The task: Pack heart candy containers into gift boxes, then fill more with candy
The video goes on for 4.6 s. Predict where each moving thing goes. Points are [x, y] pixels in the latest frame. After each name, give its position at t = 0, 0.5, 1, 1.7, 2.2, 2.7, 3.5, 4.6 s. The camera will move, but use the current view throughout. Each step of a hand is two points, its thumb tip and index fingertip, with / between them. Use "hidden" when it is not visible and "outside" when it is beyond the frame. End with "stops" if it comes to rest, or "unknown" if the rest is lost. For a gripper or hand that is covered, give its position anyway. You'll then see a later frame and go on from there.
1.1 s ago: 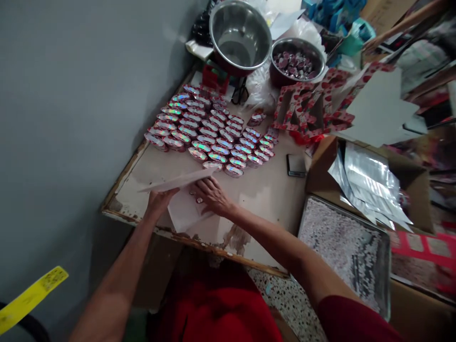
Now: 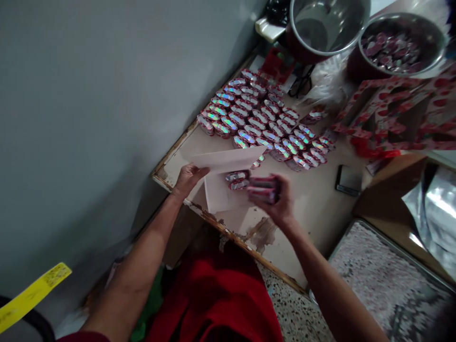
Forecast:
pink strawberry gift box: [228, 187] [226, 186] [239, 179] [227, 187] [225, 188] [228, 187] [228, 186] [305, 205]
pair of heart candy containers: [262, 189] [212, 184] [217, 181] stops
pair of heart candy containers: hidden [301, 162] [301, 162] [296, 176] [240, 193] stops
pair of heart candy containers: hidden hidden [256, 156] [256, 156] [256, 156] [255, 155] [218, 200] [290, 204]
left hand: [210, 170]/[210, 167] [209, 168]/[209, 170] [245, 199]/[254, 185] [212, 180]/[197, 171] [214, 179]/[204, 174] [205, 179]/[202, 176] [210, 186]/[206, 175] [291, 187]/[288, 172]
right hand: [251, 195]/[269, 174] [208, 192]/[206, 177] [294, 168]/[318, 160] [283, 179]/[300, 164] [239, 199]/[241, 180] [251, 159]/[260, 147] [221, 215]/[214, 196] unknown

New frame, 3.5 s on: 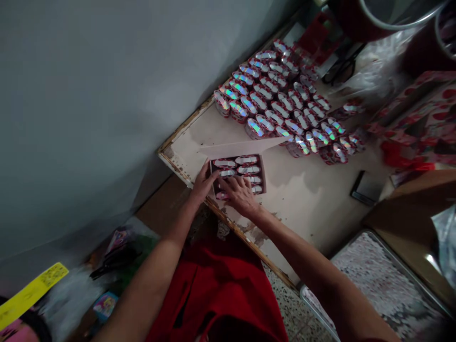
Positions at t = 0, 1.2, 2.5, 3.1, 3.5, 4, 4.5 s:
pink strawberry gift box: [237, 175] [316, 206] [297, 206] [312, 211] [305, 201] stops
pair of heart candy containers: [224, 187] [300, 203] hidden hidden hidden hidden hidden
left hand: [218, 172]/[215, 159] [307, 185]/[305, 169] [302, 178]/[309, 183] [291, 210]/[316, 195] [279, 225]/[283, 220] [301, 242]/[305, 233] unknown

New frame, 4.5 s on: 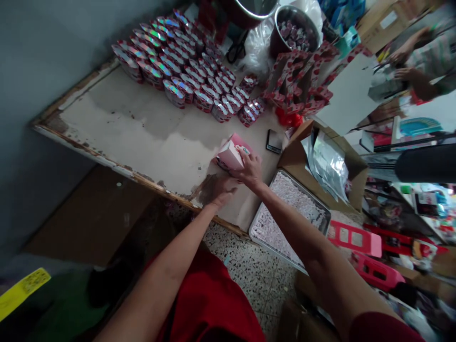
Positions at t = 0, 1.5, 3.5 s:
pink strawberry gift box: [234, 156] [238, 159] [242, 292]

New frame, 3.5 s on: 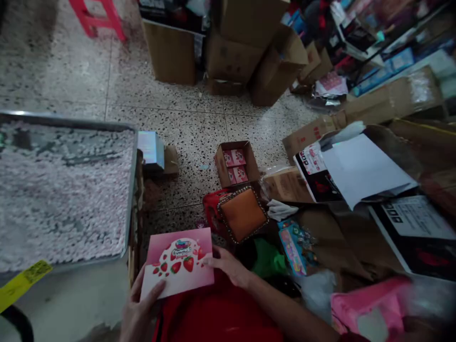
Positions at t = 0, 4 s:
left hand: [162, 279]/[149, 265] outside
right hand: [203, 264]/[198, 253] outside

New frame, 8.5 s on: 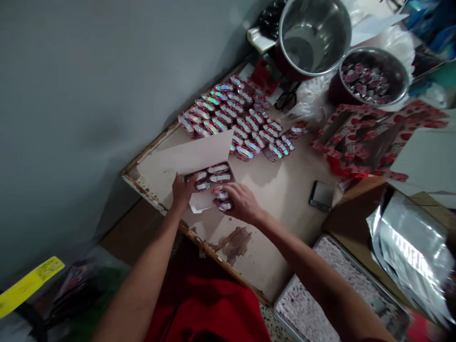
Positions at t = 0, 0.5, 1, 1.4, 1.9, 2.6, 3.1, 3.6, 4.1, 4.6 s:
pink strawberry gift box: [210, 186] [211, 186] [212, 188] [211, 186] [212, 186] [240, 196] [241, 197] [239, 196] [237, 203] [238, 205]
pair of heart candy containers: [219, 173] [219, 173] [219, 173] [219, 173] [219, 173] [252, 192] [255, 193] [252, 192] hidden hidden
pair of heart candy containers: [199, 181] [199, 181] [199, 181] [199, 181] [199, 181] [230, 182] [233, 182] [233, 183] hidden hidden
pair of heart candy containers: [222, 199] [225, 191] [225, 191] [225, 191] [225, 191] [245, 210] [247, 213] [245, 210] hidden hidden
pair of heart candy containers: hidden [277, 149] [248, 174] [218, 199] [198, 203] [226, 202] [229, 202] [229, 202] hidden hidden
left hand: [198, 174]/[189, 174] [197, 174]/[188, 177] [194, 173]/[189, 178] [193, 177]/[191, 176] [194, 177]/[189, 173] [224, 180]/[224, 172] [221, 183]/[223, 171] unknown
right hand: [223, 205]/[223, 187] [256, 168]/[270, 155] unknown

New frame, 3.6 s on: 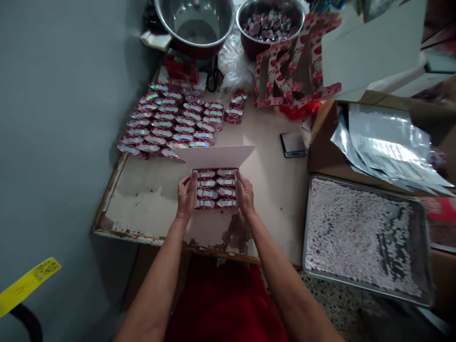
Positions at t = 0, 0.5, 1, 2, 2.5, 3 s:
right hand: [237, 181]/[236, 170] [239, 179]/[230, 171] [221, 217]/[219, 179] [214, 203]/[205, 179] [213, 203]/[205, 180] [212, 207]/[206, 183]

